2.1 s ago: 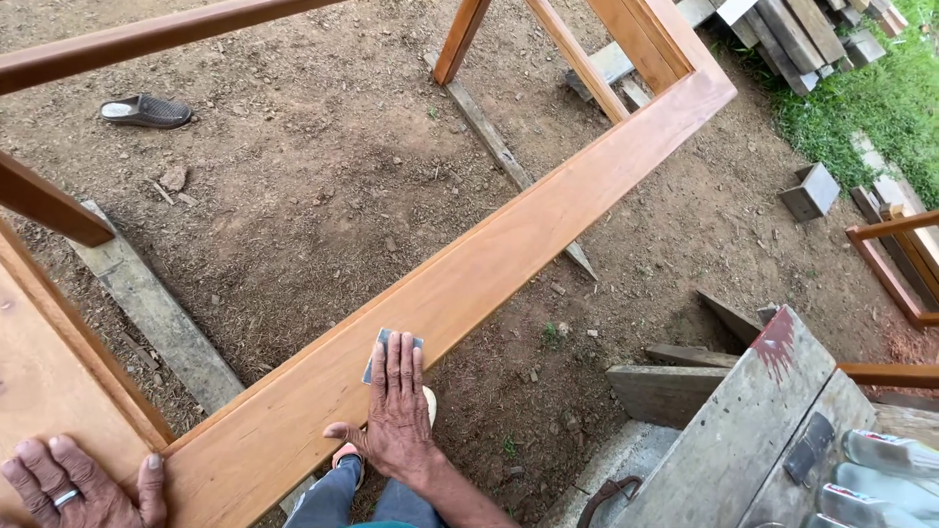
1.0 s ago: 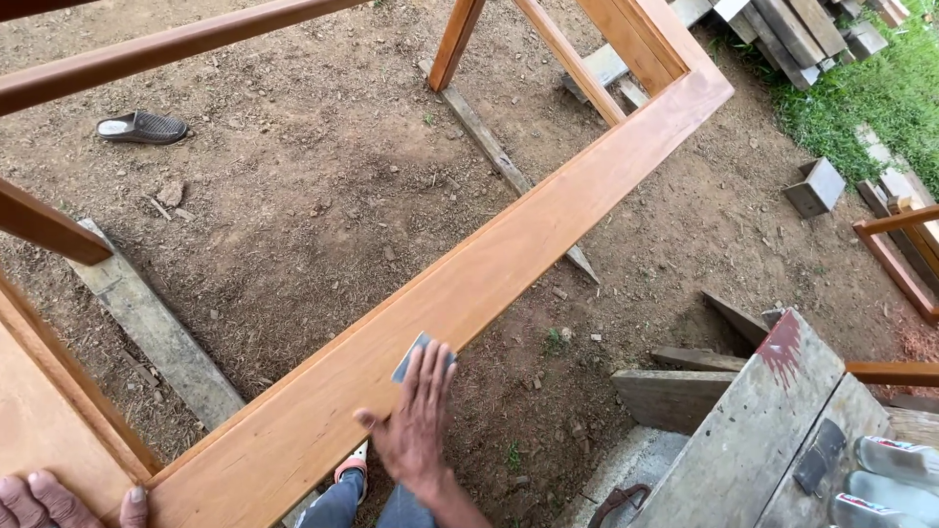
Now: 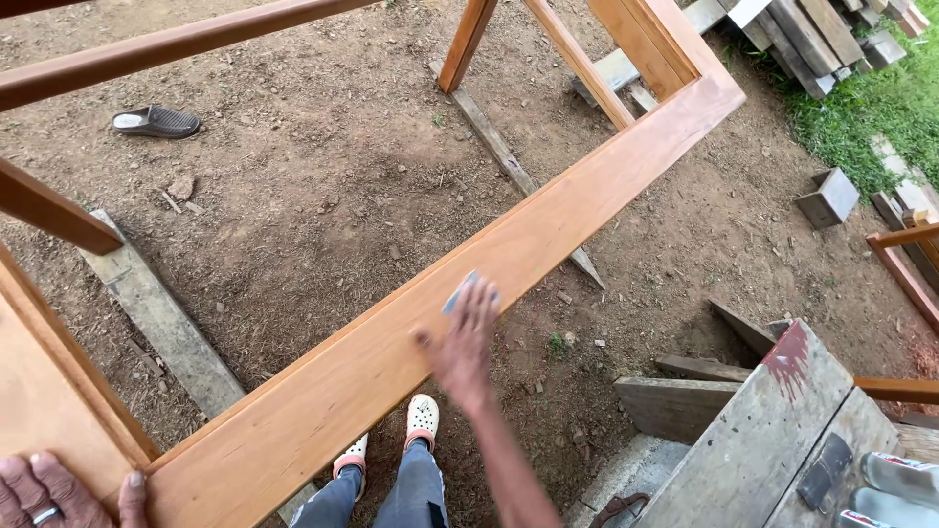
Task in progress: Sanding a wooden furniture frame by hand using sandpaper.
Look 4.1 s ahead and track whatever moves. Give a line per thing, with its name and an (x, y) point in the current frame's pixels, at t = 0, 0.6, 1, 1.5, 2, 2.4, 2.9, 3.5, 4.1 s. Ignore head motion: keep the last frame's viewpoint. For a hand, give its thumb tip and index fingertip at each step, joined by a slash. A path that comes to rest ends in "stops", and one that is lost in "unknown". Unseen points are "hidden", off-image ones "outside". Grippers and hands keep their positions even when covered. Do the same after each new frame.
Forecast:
small grey-blue sandpaper piece: (468, 295) (478, 299) (544, 240) (310, 408) (487, 264) (465, 281) (407, 314) (473, 271) (477, 299)
left hand: (137, 477)/(35, 460) (129, 483)/(27, 472) (135, 489)/(39, 477) (116, 494)/(24, 471) (117, 497)/(29, 471) (121, 498)/(31, 470) (122, 502)/(30, 477) (128, 490)/(32, 468) (131, 485)/(33, 465)
right hand: (412, 331)/(475, 281) (433, 342)/(482, 283) (504, 251)/(551, 222) (269, 501)/(310, 386) (450, 288)/(491, 244) (409, 313)/(464, 267) (365, 378)/(406, 302) (422, 304)/(471, 260) (439, 342)/(479, 288)

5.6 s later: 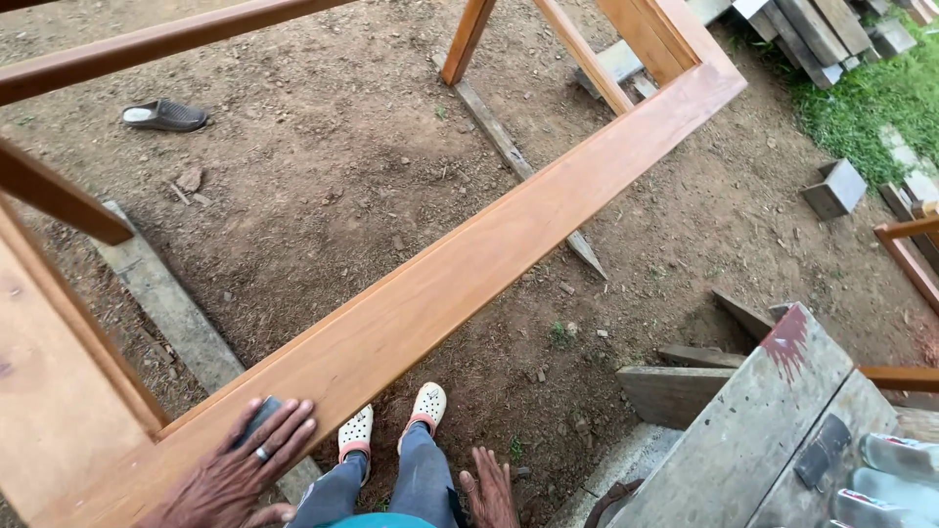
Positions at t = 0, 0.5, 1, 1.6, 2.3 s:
small grey-blue sandpaper piece: (261, 424) (436, 300) (492, 250) (417, 298) (439, 297)
left hand: (298, 518)/(313, 417) (447, 382)/(471, 309) (501, 320)/(523, 263) (434, 387)/(449, 312) (454, 382)/(473, 308)
right hand: (463, 467)/(478, 444) (478, 465)/(486, 456) (473, 464)/(477, 466) (478, 461)/(485, 460) (481, 462)/(489, 460)

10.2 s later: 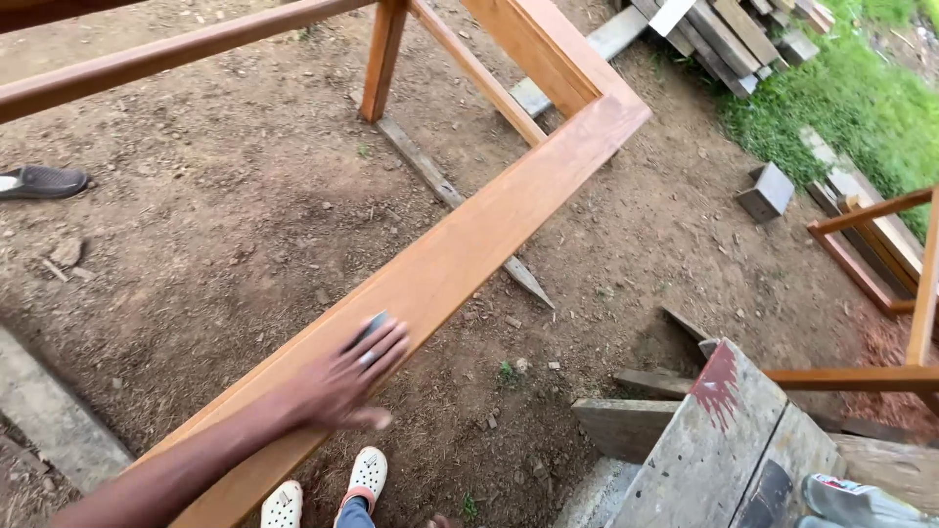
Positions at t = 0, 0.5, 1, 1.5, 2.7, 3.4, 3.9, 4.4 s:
small grey-blue sandpaper piece: (373, 331) (326, 360) (424, 264) (449, 256) (442, 277) (359, 366) (451, 277) (369, 347)
left hand: (389, 425)/(401, 340) (343, 455)/(358, 367) (445, 337)/(452, 271) (386, 418)/(384, 337) outside/(126, 501) outside/(122, 499) outside/(138, 492) outside/(132, 497)

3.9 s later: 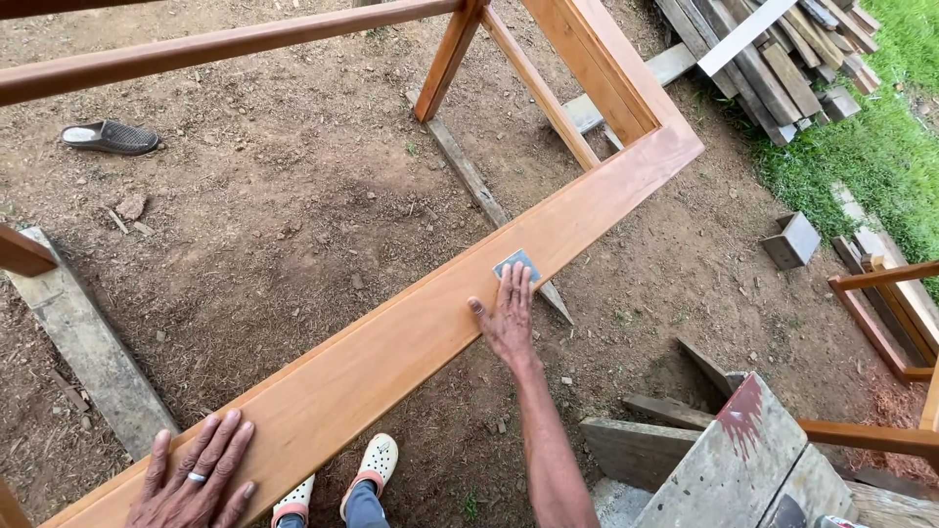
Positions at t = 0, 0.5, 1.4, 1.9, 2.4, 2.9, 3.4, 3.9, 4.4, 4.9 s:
small grey-blue sandpaper piece: (515, 270) (443, 324) (551, 251) (378, 385) (494, 277) (473, 290) (448, 311) (282, 419) (186, 505) (340, 377)
left hand: (250, 485)/(243, 424) (251, 487)/(241, 427) (249, 484)/(238, 423) (251, 492)/(238, 432) (253, 482)/(237, 427) (255, 484)/(235, 425) (246, 514)/(218, 445) outside outside outside
right hand: (471, 304)/(512, 262) (375, 390)/(437, 323) (503, 263)/(546, 240) (315, 485)/(368, 393) (444, 313)/(490, 271) (412, 325)/(470, 283) (400, 359)/(441, 305) outside/(289, 416) outside/(184, 462) (301, 420)/(347, 347)

